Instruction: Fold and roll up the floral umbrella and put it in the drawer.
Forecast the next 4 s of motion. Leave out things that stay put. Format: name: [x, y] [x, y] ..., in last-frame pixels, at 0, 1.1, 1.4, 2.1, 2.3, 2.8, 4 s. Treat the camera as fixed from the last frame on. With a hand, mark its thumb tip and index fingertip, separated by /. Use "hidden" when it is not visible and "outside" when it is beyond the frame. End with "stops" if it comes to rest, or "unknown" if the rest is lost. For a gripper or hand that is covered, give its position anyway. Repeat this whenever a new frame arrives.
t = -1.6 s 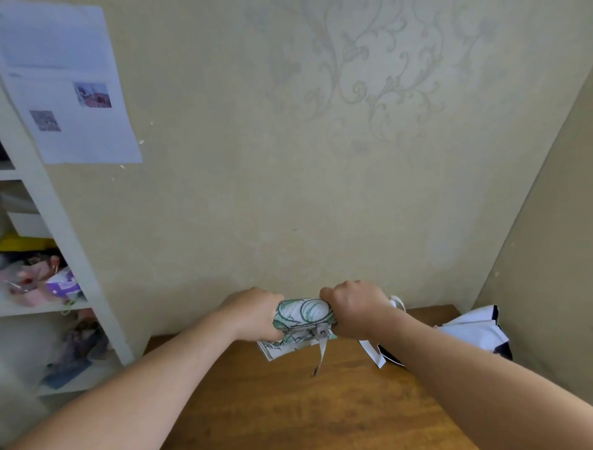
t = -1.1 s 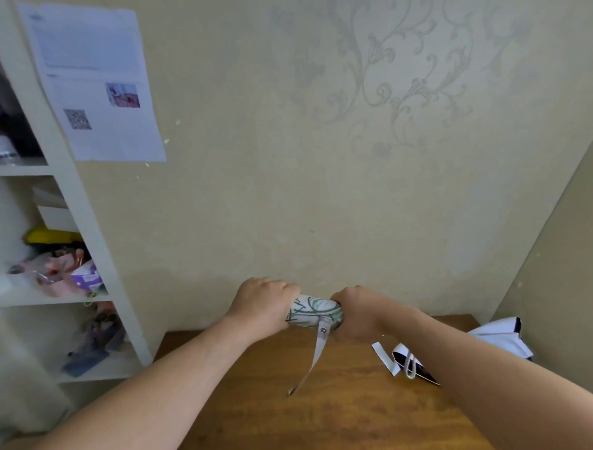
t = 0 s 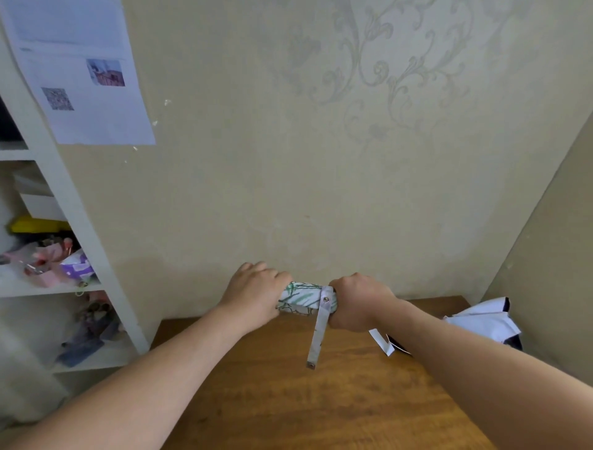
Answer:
green floral folding umbrella: [311, 300] [324, 288] [326, 289] [322, 295] [323, 294] [327, 292] [342, 294]
left hand: [281, 311]/[285, 284] [298, 295]/[295, 281] [296, 300]/[294, 287] [275, 309]/[285, 292] [288, 301]/[292, 290] [299, 301]/[298, 288] [325, 308]/[330, 312]
right hand: [328, 315]/[337, 306] [329, 293]/[338, 275] [355, 306]/[360, 287] [333, 313]/[348, 302] [335, 307]/[348, 293] [347, 299]/[353, 286] [341, 313]/[340, 296]

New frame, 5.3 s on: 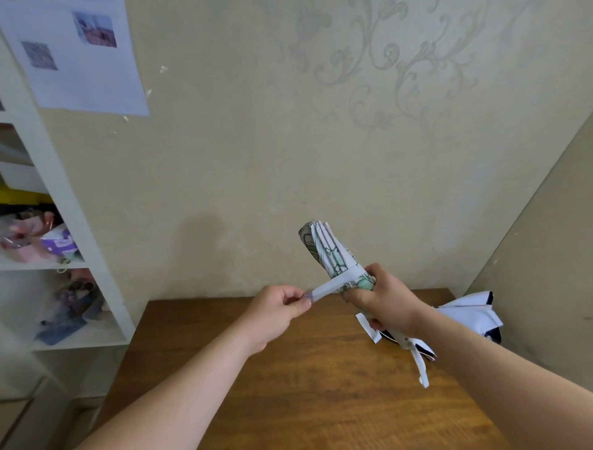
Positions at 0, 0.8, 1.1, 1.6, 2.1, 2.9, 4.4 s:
green floral folding umbrella: [352, 276] [335, 285] [326, 294] [329, 288] [332, 290] [320, 299] [394, 368]
left hand: [311, 301]/[314, 298] [312, 281]/[313, 285] [309, 291]/[308, 289] [317, 285]/[316, 284] [320, 291]/[321, 290] [307, 305]/[309, 306] [398, 297]/[389, 290]
right hand: [343, 292]/[355, 280] [336, 280]/[319, 300] [329, 291]/[315, 312] [326, 285]/[327, 293] [331, 285]/[330, 297] [317, 299]/[325, 308] [375, 374]/[384, 383]

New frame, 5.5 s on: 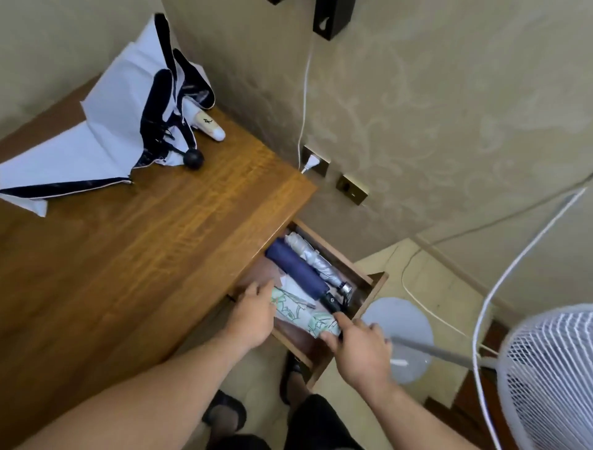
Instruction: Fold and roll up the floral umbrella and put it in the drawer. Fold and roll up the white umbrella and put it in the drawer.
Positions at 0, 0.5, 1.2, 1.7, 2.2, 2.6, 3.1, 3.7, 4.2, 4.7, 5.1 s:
green floral folding umbrella: [310, 317] [292, 293] [288, 300] [288, 300] hidden hidden hidden hidden hidden hidden hidden
white umbrella with black lining: [125, 125] [125, 125] [125, 125] [125, 125] [115, 119] outside outside outside outside outside outside
left hand: [273, 303]/[268, 279] [281, 296]/[273, 267] [208, 355]/[224, 346] outside/[4, 319] outside outside outside outside outside outside outside
right hand: [323, 325]/[334, 311] [318, 312]/[315, 295] [319, 328]/[318, 328] [171, 199]/[172, 184] [176, 167]/[176, 159] [33, 224]/[14, 219] outside outside outside [4, 267]/[4, 271] outside

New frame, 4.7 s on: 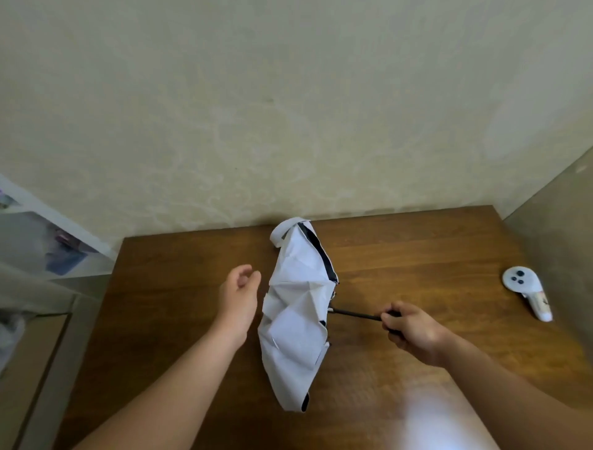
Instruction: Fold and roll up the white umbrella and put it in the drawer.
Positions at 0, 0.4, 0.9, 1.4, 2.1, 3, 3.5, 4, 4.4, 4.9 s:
white umbrella with black lining: [298, 306] [310, 305] [306, 288] [307, 301] [325, 266] [327, 298] [334, 264] [331, 266] [328, 265] [325, 271]
left hand: [255, 270]/[252, 264] [272, 264]/[285, 280] [289, 304]/[290, 316] [304, 325]/[305, 328] [319, 318]/[326, 313] [338, 364]/[332, 358] [329, 266]/[328, 244] [320, 284]/[303, 259] [319, 297]/[319, 274] [315, 312]/[319, 296]
right hand: [383, 318]/[378, 318] [401, 308]/[398, 313] [386, 285]/[385, 283] [377, 322]/[382, 346] [393, 287]/[396, 292] [373, 377]/[365, 366] [384, 338]/[377, 322] [346, 306]/[346, 276] [331, 305]/[338, 285] [332, 305]/[337, 311]

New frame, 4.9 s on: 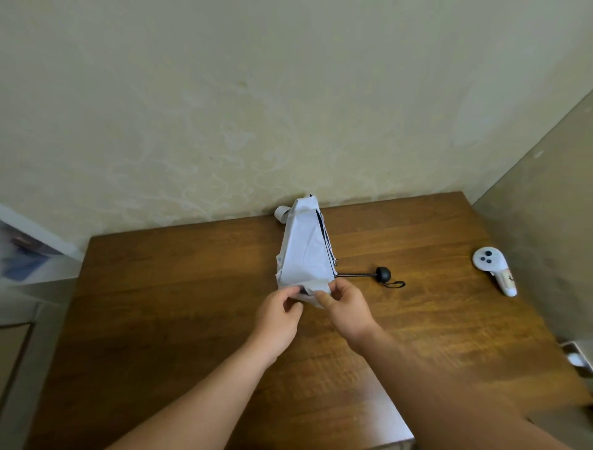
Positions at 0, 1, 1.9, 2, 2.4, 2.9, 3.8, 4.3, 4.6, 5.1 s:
white umbrella with black lining: [307, 258] [309, 276] [310, 281] [310, 281] [310, 281] [311, 284] [310, 289] [308, 287] [310, 286] [314, 286]
left hand: [298, 300]/[301, 284] [319, 342]/[322, 331] [313, 351]/[302, 339] [310, 343]/[306, 335] [287, 326]/[294, 329] [302, 355]/[300, 349] [305, 382]/[301, 377] [309, 352]/[305, 313] [314, 364]/[313, 319] [290, 259]/[282, 243]
right hand: [315, 292]/[319, 298] [312, 346]/[322, 319] [308, 355]/[306, 347] [311, 353]/[308, 346] [328, 356]/[329, 365] [317, 353]/[317, 355] [309, 359]/[309, 328] [314, 371]/[317, 312] [322, 361]/[319, 319] [331, 391]/[316, 351]

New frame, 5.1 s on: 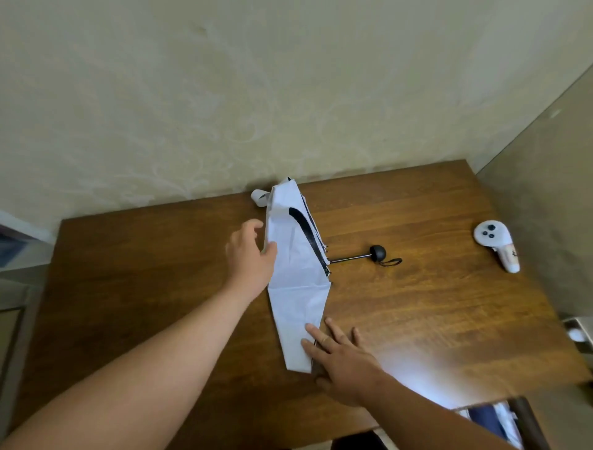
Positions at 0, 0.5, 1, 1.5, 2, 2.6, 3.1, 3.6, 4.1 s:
left hand: [271, 241]/[263, 224] [276, 235]/[270, 205] [284, 271]/[285, 250] [292, 268]/[292, 252] [294, 278]/[291, 261] [295, 274]/[297, 271] [292, 292]/[293, 288] [280, 308]/[288, 290] [291, 303]/[303, 289]
right hand: [318, 376]/[303, 335] [329, 335]/[321, 307] [290, 277]/[300, 276] [311, 275]/[301, 276] [309, 278]/[311, 281] [303, 293]/[298, 255] [302, 301]/[300, 289] [315, 339]/[309, 328] [315, 377]/[308, 364]

